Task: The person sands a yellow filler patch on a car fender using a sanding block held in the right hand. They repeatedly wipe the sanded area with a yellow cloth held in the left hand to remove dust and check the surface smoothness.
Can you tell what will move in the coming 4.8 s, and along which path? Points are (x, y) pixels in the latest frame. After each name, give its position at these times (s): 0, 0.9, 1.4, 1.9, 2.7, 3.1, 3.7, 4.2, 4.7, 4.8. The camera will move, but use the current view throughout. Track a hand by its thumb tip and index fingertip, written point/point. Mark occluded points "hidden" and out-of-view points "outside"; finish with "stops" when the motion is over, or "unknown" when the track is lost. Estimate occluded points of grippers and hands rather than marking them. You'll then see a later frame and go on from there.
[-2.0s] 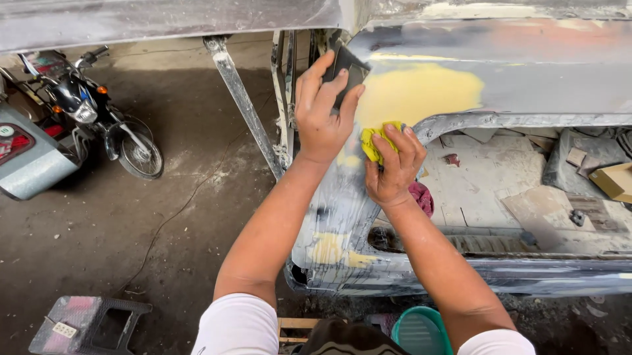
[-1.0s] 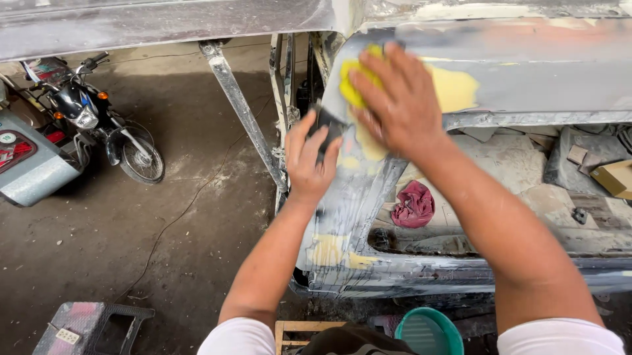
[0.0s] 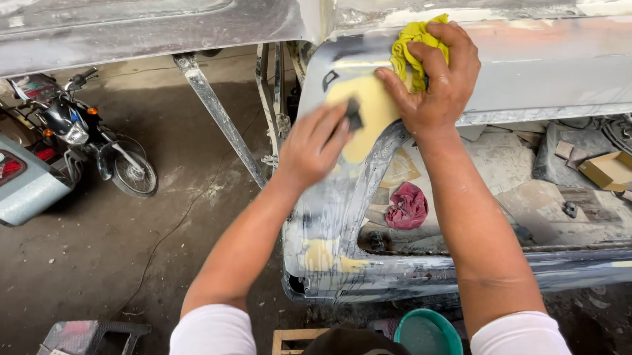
dark gray sanding block: (349, 114) (337, 160) (340, 148) (351, 140) (349, 60) (340, 70) (371, 66) (363, 81) (423, 67) (423, 68)
yellow cloth: (415, 51) (416, 47) (414, 50) (410, 53) (387, 96) (361, 96) (356, 112) (340, 122) (315, 124) (288, 107)
left hand: (349, 136)/(344, 126) (341, 175)/(334, 165) (340, 159)/(336, 153) (349, 152)/(343, 146) (354, 96)/(347, 79) (339, 95)/(339, 82) (366, 149)/(339, 94) (350, 140)/(336, 115) (310, 123)/(305, 114) (287, 110)/(282, 101)
right hand: (382, 68)/(412, 50) (407, 59)/(413, 49) (401, 65)/(409, 54) (399, 72)/(405, 57) (382, 114)/(389, 57) (350, 103)/(348, 50) (371, 96)/(369, 71) (358, 109)/(363, 85) (404, 91)/(436, 66) (408, 89)/(438, 64)

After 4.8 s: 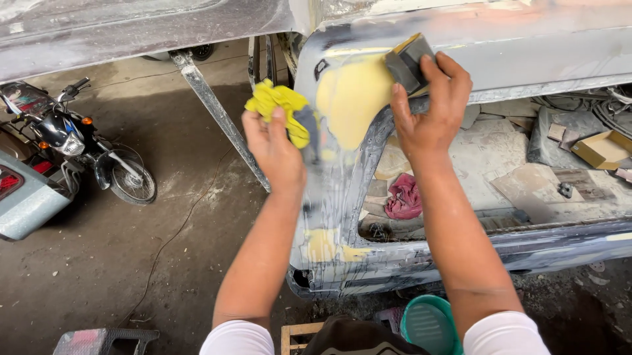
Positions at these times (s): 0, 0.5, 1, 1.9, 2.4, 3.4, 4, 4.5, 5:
dark gray sanding block: (412, 63) (421, 35) (313, 73) (372, 44) (309, 67) (314, 64) (353, 52) (358, 46) (318, 76)
yellow cloth: (280, 108) (290, 82) (282, 90) (294, 75) (282, 86) (286, 89) (288, 91) (297, 99) (295, 101)
left hand: (280, 112)/(274, 103) (291, 90)/(265, 72) (292, 90)/(268, 70) (295, 76)/(271, 53) (282, 85)/(266, 64) (285, 90)/(268, 70) (291, 92)/(271, 70) (297, 98)/(281, 77) (295, 104)/(284, 87)
right hand: (398, 84)/(426, 58) (379, 70)/(382, 53) (325, 101)/(317, 81) (375, 66)/(371, 42) (326, 90)/(318, 64) (317, 98)/(313, 74) (353, 80)/(353, 54) (362, 77)/(361, 53) (324, 109)/(312, 89)

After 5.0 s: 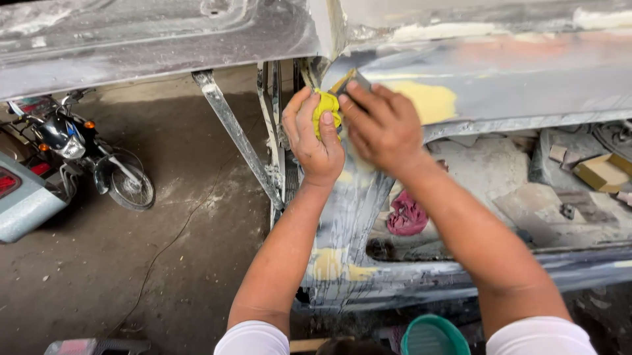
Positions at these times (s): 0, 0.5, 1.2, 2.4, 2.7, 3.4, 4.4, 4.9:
dark gray sanding block: (352, 87) (462, 65) (519, 92) (423, 92) (430, 99) (384, 143) (339, 163) (345, 135)
yellow cloth: (326, 110) (331, 115) (384, 78) (381, 78) (381, 76) (380, 79) (310, 108) (306, 120)
left hand: (326, 113)/(316, 96) (339, 120)/(323, 100) (390, 86)/(379, 56) (375, 83)/(373, 61) (374, 81)/(373, 59) (373, 85)/(372, 62) (303, 116)/(301, 102) (298, 126)/(297, 114)
right hand: (354, 120)/(346, 100) (429, 99)/(429, 97) (500, 107)/(512, 97) (418, 113)/(424, 113) (409, 130)/(410, 129) (392, 151)/(391, 151) (356, 154)/(355, 151) (363, 144)/(355, 138)

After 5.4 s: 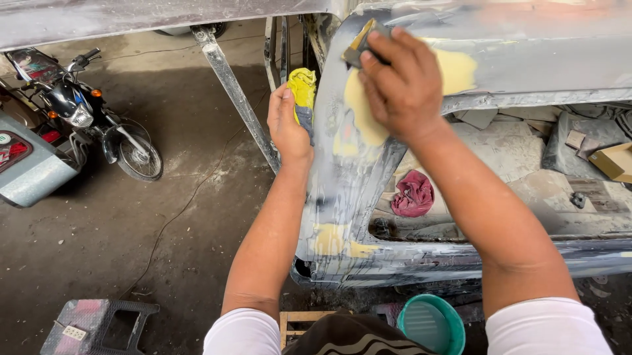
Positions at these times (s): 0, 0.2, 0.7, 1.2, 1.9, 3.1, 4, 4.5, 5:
dark gray sanding block: (364, 44) (320, 136) (343, 44) (315, 127) (318, 123) (341, 138) (428, 58) (335, 117) (388, 102)
yellow cloth: (302, 93) (299, 94) (297, 104) (295, 106) (294, 120) (315, 61) stops
left hand: (287, 93)/(296, 84) (281, 94)/(292, 85) (278, 106)/(287, 92) (276, 108)/(284, 95) (276, 117)/(284, 106) (310, 67)/(308, 53) stops
right hand: (358, 72)/(358, 71) (339, 149)/(329, 140) (345, 85)/(336, 67) (336, 119)/(325, 105) (331, 136)/(315, 124) (363, 150)/(357, 145) (400, 93)/(399, 89) (351, 129)/(345, 125) (398, 109)/(396, 107)

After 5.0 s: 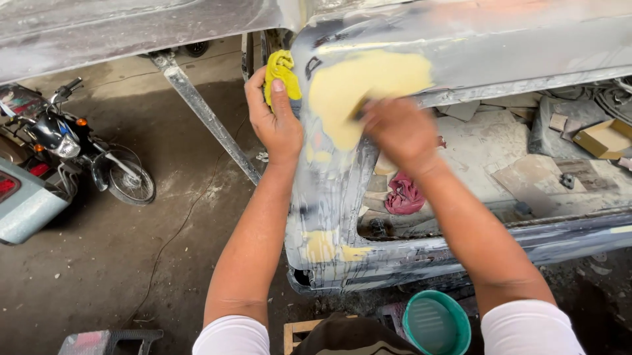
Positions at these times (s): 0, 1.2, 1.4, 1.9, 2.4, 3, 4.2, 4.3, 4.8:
dark gray sanding block: (361, 109) (472, 33) (381, 54) (471, 71) (523, 74) (521, 46) (331, 64) (314, 65) (282, 109)
yellow cloth: (281, 77) (287, 79) (290, 82) (396, 51) (412, 56) (430, 62) (285, 136) stops
left hand: (277, 81)/(273, 68) (297, 85)/(281, 72) (300, 84)/(283, 72) (413, 57)/(398, 40) (494, 44)/(503, 30) (422, 79)/(427, 66) (295, 134)/(279, 125) (292, 135)/(279, 125) (286, 136)/(279, 127)
right hand: (372, 116)/(370, 114) (459, 53)/(468, 37) (379, 84)/(384, 72) (448, 86)/(469, 73) (511, 80)/(528, 72) (494, 60)/(517, 46) (371, 56)/(374, 42) (328, 95)/(325, 86) (304, 109)/(299, 100)

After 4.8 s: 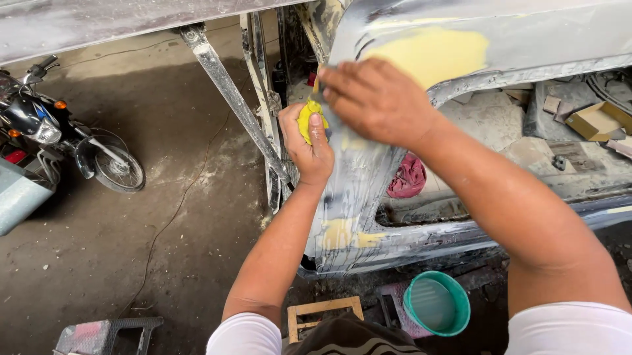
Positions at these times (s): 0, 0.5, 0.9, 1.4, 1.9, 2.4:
dark gray sanding block: (320, 84) (388, 37) (388, 89) (483, 16) (432, 1) (498, 44)
left hand: (314, 115)/(305, 105) (318, 113)/(306, 104) (320, 112)/(306, 103) (326, 110)/(309, 103) (327, 109)/(308, 102) (336, 110)/(320, 104)
right hand: (343, 84)/(340, 74) (381, 87)/(382, 80) (403, 99)/(403, 91) (484, 41)/(491, 31) (418, 43)/(424, 33) (490, 53)/(513, 36)

